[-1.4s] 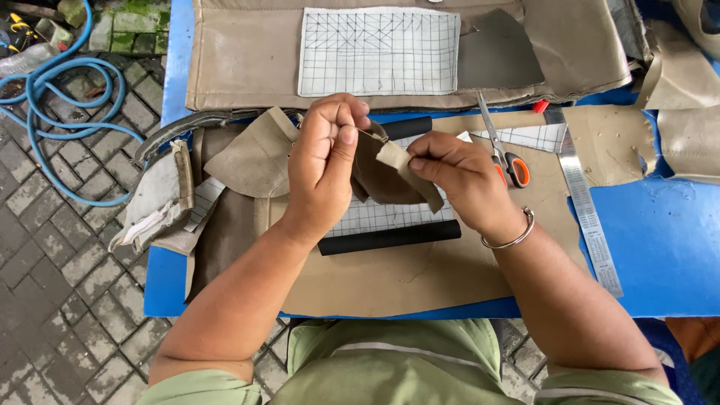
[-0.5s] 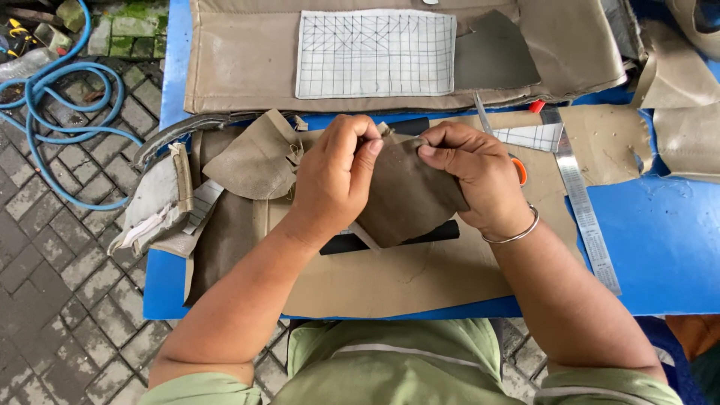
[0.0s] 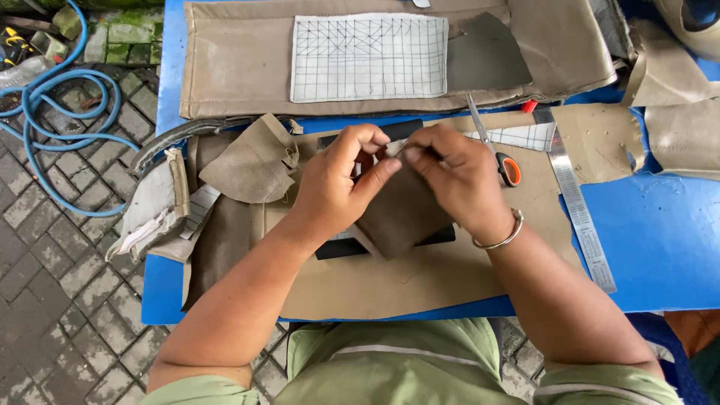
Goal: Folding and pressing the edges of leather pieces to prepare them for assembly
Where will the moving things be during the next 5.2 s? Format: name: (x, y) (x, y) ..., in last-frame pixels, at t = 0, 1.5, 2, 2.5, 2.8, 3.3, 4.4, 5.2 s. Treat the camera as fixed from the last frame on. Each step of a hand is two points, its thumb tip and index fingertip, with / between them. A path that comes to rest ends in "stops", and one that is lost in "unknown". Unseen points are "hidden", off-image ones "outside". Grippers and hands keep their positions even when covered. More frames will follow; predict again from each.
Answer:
small brown leather piece with folded edges: (399, 205) (400, 161) (397, 164) (385, 147) (384, 141) (383, 141) (387, 162) (394, 168)
left hand: (395, 160)/(382, 143) (384, 157)/(382, 147) (394, 159)/(390, 152) (391, 159)/(389, 153) (388, 161)/(390, 164) (389, 160)/(387, 161) (392, 159)/(387, 154) (395, 173)/(390, 173)
right hand: (410, 153)/(406, 144) (416, 150)/(419, 127) (405, 168)/(403, 159) (404, 167)/(407, 161) (401, 166)/(405, 162) (396, 163)/(397, 165) (401, 160)/(400, 163) (402, 165)/(400, 166)

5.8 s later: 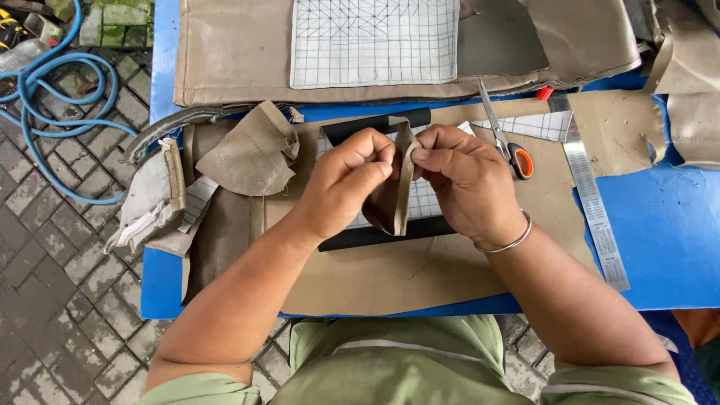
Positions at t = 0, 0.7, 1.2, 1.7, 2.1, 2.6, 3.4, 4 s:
small brown leather piece with folded edges: (394, 183) (396, 180) (385, 183) (398, 192) (401, 205) (403, 134) (403, 193) (405, 189)
left hand: (388, 166)/(389, 170) (405, 167)/(396, 167) (390, 156)/(390, 159) (396, 161)/(392, 164) (388, 168)/(392, 173) (405, 180)/(393, 134) (390, 144)/(392, 137) (389, 143)/(392, 141)
right hand: (418, 154)/(419, 160) (412, 153)/(416, 166) (411, 155)/(406, 161) (401, 172)/(408, 171) (406, 176)/(404, 175) (413, 160)/(406, 144) (420, 152)/(416, 141) (420, 157)/(416, 149)

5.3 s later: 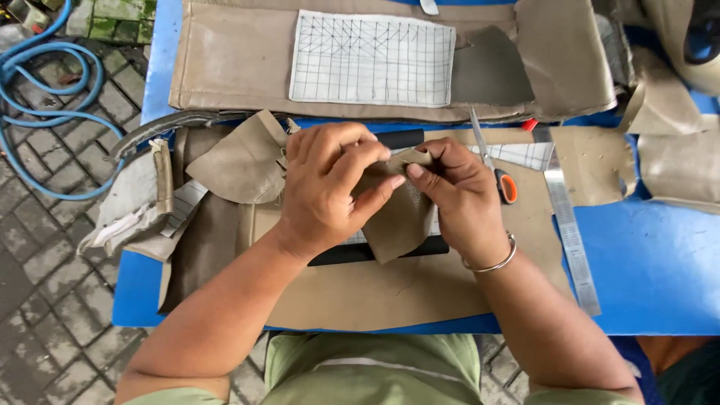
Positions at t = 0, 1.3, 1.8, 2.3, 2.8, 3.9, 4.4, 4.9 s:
left hand: (396, 173)/(385, 154) (391, 164)/(379, 159) (389, 162)/(381, 163) (364, 160)/(362, 166) (387, 168)/(377, 163) (376, 176)/(370, 175) (381, 167)/(374, 164) (379, 175)/(370, 176)
right hand: (411, 167)/(415, 162) (420, 161)/(424, 156) (417, 166)/(419, 159) (420, 160)/(424, 154) (415, 168)/(421, 160) (399, 176)/(400, 167) (413, 167)/(416, 158) (395, 183)/(397, 170)

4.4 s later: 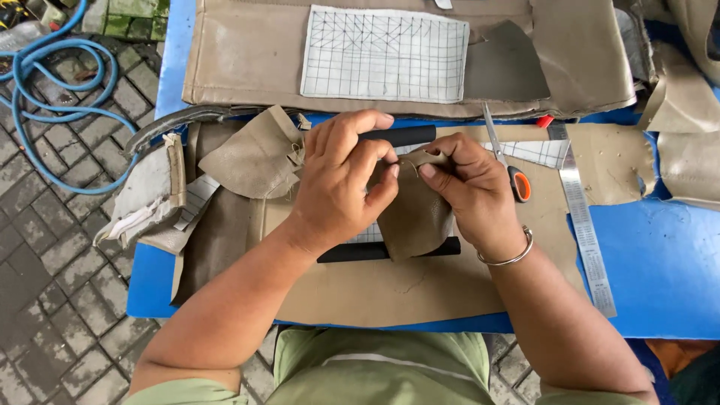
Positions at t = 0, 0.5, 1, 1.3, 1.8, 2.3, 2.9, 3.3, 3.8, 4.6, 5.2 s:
small brown leather piece with folded edges: (414, 207) (409, 217) (422, 209) (425, 177) (406, 168) (411, 139) (411, 137) (408, 124) (411, 128) (418, 140) (416, 141)
left hand: (393, 164)/(386, 161) (390, 172)/(381, 172) (394, 169)/(401, 154) (393, 157)/(398, 148) (402, 169)/(406, 157) (418, 177)/(423, 167) (411, 174)/(416, 165) (409, 170)/(417, 155) (402, 168)/(408, 154) (403, 160)/(403, 164) (405, 166)/(405, 164)
right hand: (425, 165)/(428, 155) (406, 180)/(408, 167) (426, 169)/(430, 158) (436, 149)/(471, 110) (420, 165)/(421, 163) (426, 169)/(428, 167) (427, 163)/(424, 166) (439, 148)/(424, 157) (441, 151)/(437, 165) (432, 156)/(423, 157) (428, 162)/(422, 156)

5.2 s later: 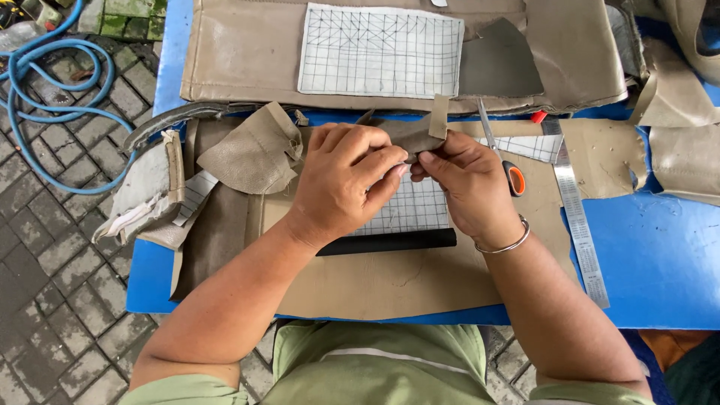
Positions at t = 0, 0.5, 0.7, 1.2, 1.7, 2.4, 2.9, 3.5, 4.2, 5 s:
small brown leather piece with folded edges: (411, 135) (406, 131) (404, 127) (399, 128) (401, 130) (406, 128) (409, 128) (399, 132) (399, 139) (417, 180)
left hand: (400, 160)/(400, 158) (393, 154)/(399, 158) (395, 156)/(399, 154) (398, 157)/(398, 159) (386, 166)/(385, 164) (406, 170)/(410, 156) (408, 177)/(403, 150) (408, 170)/(399, 151) (401, 161)/(396, 149) (401, 167)/(402, 138)
right hand: (423, 157)/(417, 151) (416, 162)/(418, 146) (413, 163)/(419, 140) (412, 164)/(418, 137) (410, 166)/(417, 138) (415, 164)/(422, 138) (418, 161)/(426, 132) (410, 166)/(418, 141) (412, 168)/(420, 136) (422, 159)/(420, 137)

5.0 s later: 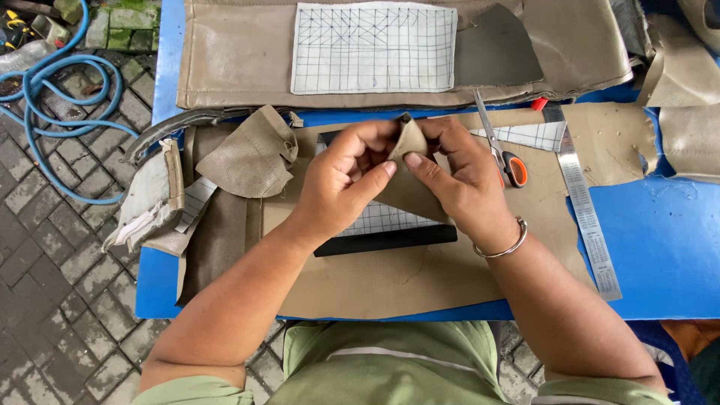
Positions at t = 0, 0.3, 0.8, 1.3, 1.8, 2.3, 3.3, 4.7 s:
small brown leather piece with folded edges: (409, 174) (413, 180) (412, 186) (407, 192) (416, 186) (411, 190) (410, 199) (412, 193)
left hand: (393, 162)/(392, 132) (390, 156)/(385, 139) (393, 150)/(385, 149) (388, 150)/(377, 154) (391, 152)/(380, 153) (392, 149)/(380, 149) (383, 161)/(375, 163) (387, 161)/(379, 164)
right hand: (414, 153)/(411, 131) (412, 150)/(411, 142) (408, 152)/(407, 153) (395, 165)/(399, 161) (412, 144)/(412, 145) (403, 158)/(409, 158) stops

